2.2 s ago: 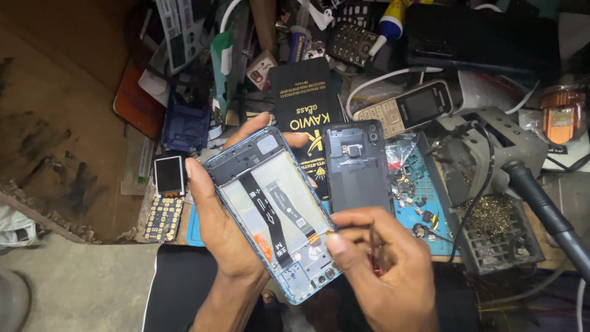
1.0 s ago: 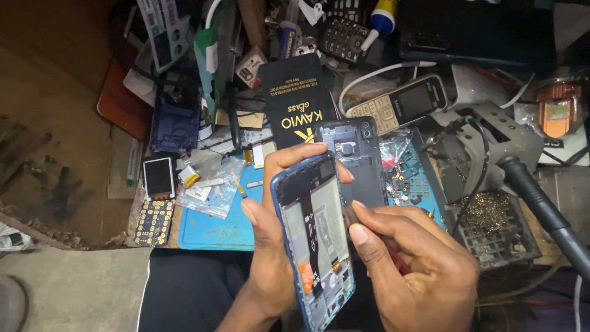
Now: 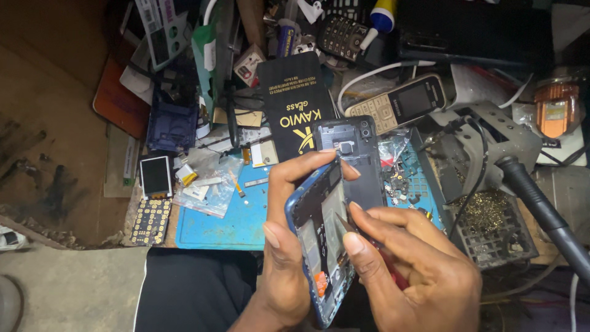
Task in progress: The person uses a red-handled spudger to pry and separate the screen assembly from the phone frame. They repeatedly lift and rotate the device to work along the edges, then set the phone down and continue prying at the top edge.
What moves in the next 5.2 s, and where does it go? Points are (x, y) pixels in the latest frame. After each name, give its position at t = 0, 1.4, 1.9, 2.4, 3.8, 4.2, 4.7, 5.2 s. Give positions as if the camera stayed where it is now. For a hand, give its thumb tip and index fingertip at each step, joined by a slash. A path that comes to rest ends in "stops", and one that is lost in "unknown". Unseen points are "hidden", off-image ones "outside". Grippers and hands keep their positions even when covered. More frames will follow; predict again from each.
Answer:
opened blue smartphone frame with flex cables: (323, 238) (346, 240) (284, 228) (274, 227) (280, 227) (279, 228) (284, 229) (284, 231)
red-handled metal pry tool: (381, 252) hidden hidden (379, 256) (367, 260) (365, 254) (365, 255) (372, 253)
left hand: (264, 232)/(326, 156) (300, 234)/(348, 161) (202, 160)/(288, 127) (192, 158)/(282, 125) (207, 164)/(290, 132) (204, 163)/(287, 133) (217, 163)/(302, 137) (215, 164)/(297, 138)
right hand: (353, 240)/(358, 207) (365, 231)/(367, 203) (378, 222)/(380, 186) (340, 246)/(349, 210) (337, 236)/(341, 214) (333, 240)/(346, 207) (336, 238)/(343, 206) (339, 235)/(346, 208)

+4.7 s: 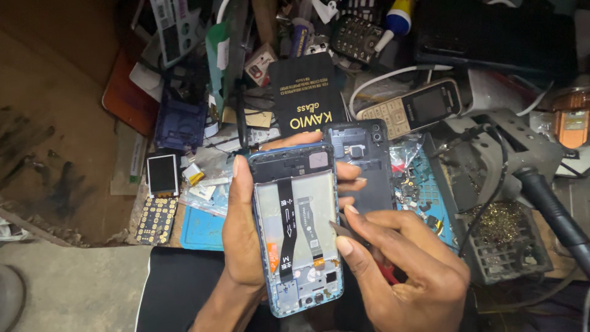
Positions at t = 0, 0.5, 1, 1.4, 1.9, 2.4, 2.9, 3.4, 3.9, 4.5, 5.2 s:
opened blue smartphone frame with flex cables: (295, 228) (296, 230) (298, 230) (293, 231) (295, 231) (296, 232) (298, 212) (287, 231) (281, 235) stops
red-handled metal pry tool: (376, 257) (383, 256) (386, 257) (381, 268) (385, 260) (385, 256) (391, 256) (376, 255) (367, 262) stops
left hand: (231, 160)/(316, 137) (229, 161)/(311, 138) (237, 157)/(317, 140) (237, 150)/(316, 137) (244, 154)/(324, 143) (251, 150)/(332, 145) (228, 155)/(308, 126) (255, 145)/(315, 144) (266, 147)/(321, 160) (268, 149)/(323, 162) (267, 148)/(325, 163)
right hand: (346, 240)/(355, 207) (350, 236)/(357, 209) (351, 238)/(354, 212) (348, 248)/(347, 225) (350, 245)/(354, 216) (352, 254)/(353, 217) (354, 241)/(365, 202) (352, 250)/(347, 218) (343, 252)/(335, 224) (347, 252)/(332, 235) (344, 250)/(337, 232)

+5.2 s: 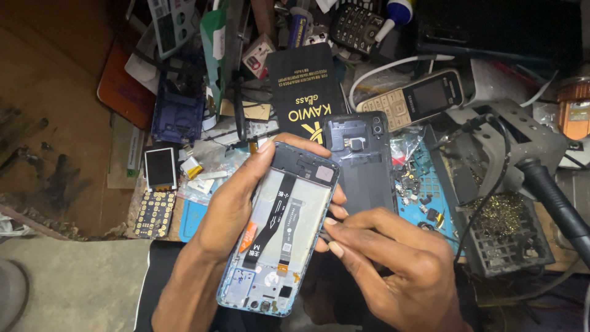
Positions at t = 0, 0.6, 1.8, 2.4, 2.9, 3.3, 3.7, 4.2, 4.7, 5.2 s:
left hand: (263, 139)/(323, 155) (261, 139)/(321, 152) (262, 141)/(322, 157) (265, 141)/(323, 157) (259, 140)/(320, 153) (263, 143)/(322, 156) (268, 144)/(325, 161) stops
right hand: (343, 243)/(336, 226) (338, 237)/(333, 221) (340, 247)/(335, 225) (333, 242)/(331, 227) (339, 231)/(338, 218) (336, 236)/(343, 206) (336, 243)/(339, 213) (340, 233)/(339, 216) (339, 244)/(340, 220) (337, 243)/(339, 220)

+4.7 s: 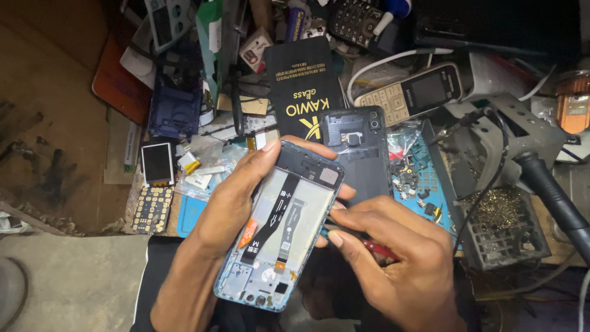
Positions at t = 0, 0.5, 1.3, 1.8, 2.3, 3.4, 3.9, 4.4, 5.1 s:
opened blue smartphone frame with flex cables: (279, 225) (279, 227) (283, 228) (284, 228) (285, 229) (286, 231) (286, 232) (287, 230) (296, 227)
red-handled metal pry tool: (371, 244) (373, 244) (372, 237) (374, 235) (377, 234) (378, 229) (378, 233) (384, 226) (390, 220)
left hand: (271, 139)/(327, 158) (270, 137)/(328, 155) (275, 141)/(330, 157) (274, 141)/(329, 155) (274, 140)/(331, 155) (283, 143)/(334, 161) stops
right hand: (339, 237)/(340, 213) (337, 236)/(339, 213) (341, 222)/(344, 204) (343, 224)/(346, 205) (347, 219)/(351, 203) (349, 214)/(356, 198) (346, 221)/(350, 206) (351, 214)/(360, 196) (361, 205)/(365, 187)

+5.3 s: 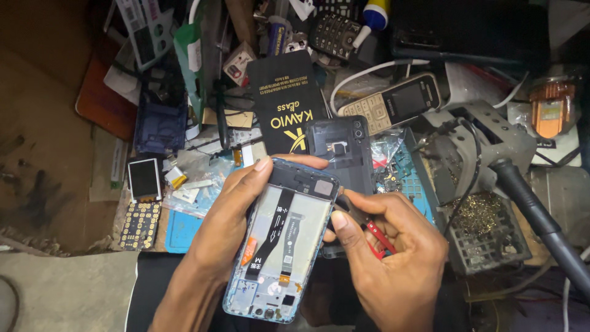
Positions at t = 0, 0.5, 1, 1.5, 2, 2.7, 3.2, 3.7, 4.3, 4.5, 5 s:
opened blue smartphone frame with flex cables: (281, 239) (283, 238) (283, 238) (290, 238) (292, 237) (296, 238) (299, 238) (293, 239) (264, 209) (251, 200) (227, 173)
red-handled metal pry tool: (371, 227) (372, 224) (372, 220) (375, 214) (376, 217) (377, 213) (378, 213) (383, 213) (356, 233) (349, 240) (354, 239)
left hand: (265, 158)/(320, 167) (266, 156)/(320, 165) (263, 155)/(317, 165) (270, 157)/(321, 164) (272, 158)/(322, 162) (276, 163)/(321, 160) (277, 167)/(315, 183) (264, 162)/(308, 170) (184, 153)/(235, 134) (162, 150)/(229, 126) (143, 157)/(243, 116)
right hand: (340, 216)/(345, 197) (343, 214)/(350, 193) (344, 213)/(351, 193) (344, 198)/(355, 185) (343, 201)/(352, 189) (347, 195)/(358, 189) (350, 197)/(360, 188) (356, 204)/(374, 178) (328, 235)/(337, 198) (319, 242)/(330, 207) (327, 239)/(335, 200)

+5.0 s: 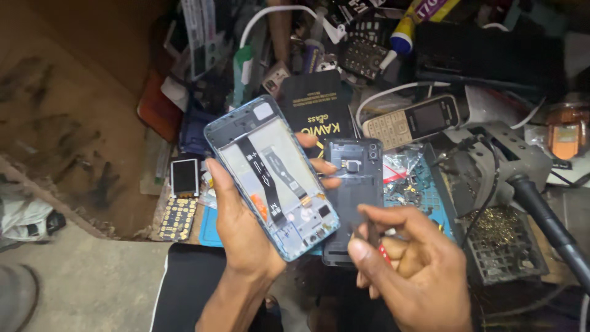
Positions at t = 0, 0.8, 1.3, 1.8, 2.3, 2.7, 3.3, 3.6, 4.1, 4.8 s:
opened blue smartphone frame with flex cables: (273, 178) (262, 174) (265, 176) (267, 176) (268, 178) (271, 179) (275, 177) (304, 172) (321, 170) (292, 185)
red-handled metal pry tool: (380, 247) (335, 271) (334, 276) (333, 279) (332, 281) (341, 273) (352, 270) (373, 275) (380, 266) (377, 254)
left hand: (204, 159)/(289, 129) (196, 161)/(282, 126) (199, 165)/(288, 129) (205, 168)/(293, 132) (205, 172)/(293, 132) (208, 170)/(296, 141) (206, 162)/(290, 127) (248, 179)/(292, 131) (307, 203)/(299, 154) (214, 164)/(258, 106)
right hand: (355, 246)/(362, 211) (308, 269)/(318, 248) (302, 272)/(314, 247) (303, 269)/(316, 245) (304, 286)/(318, 259) (308, 270)/(327, 246) (321, 260)/(344, 233) (360, 243)/(383, 216) (372, 234)/(400, 207) (351, 250)/(368, 216)

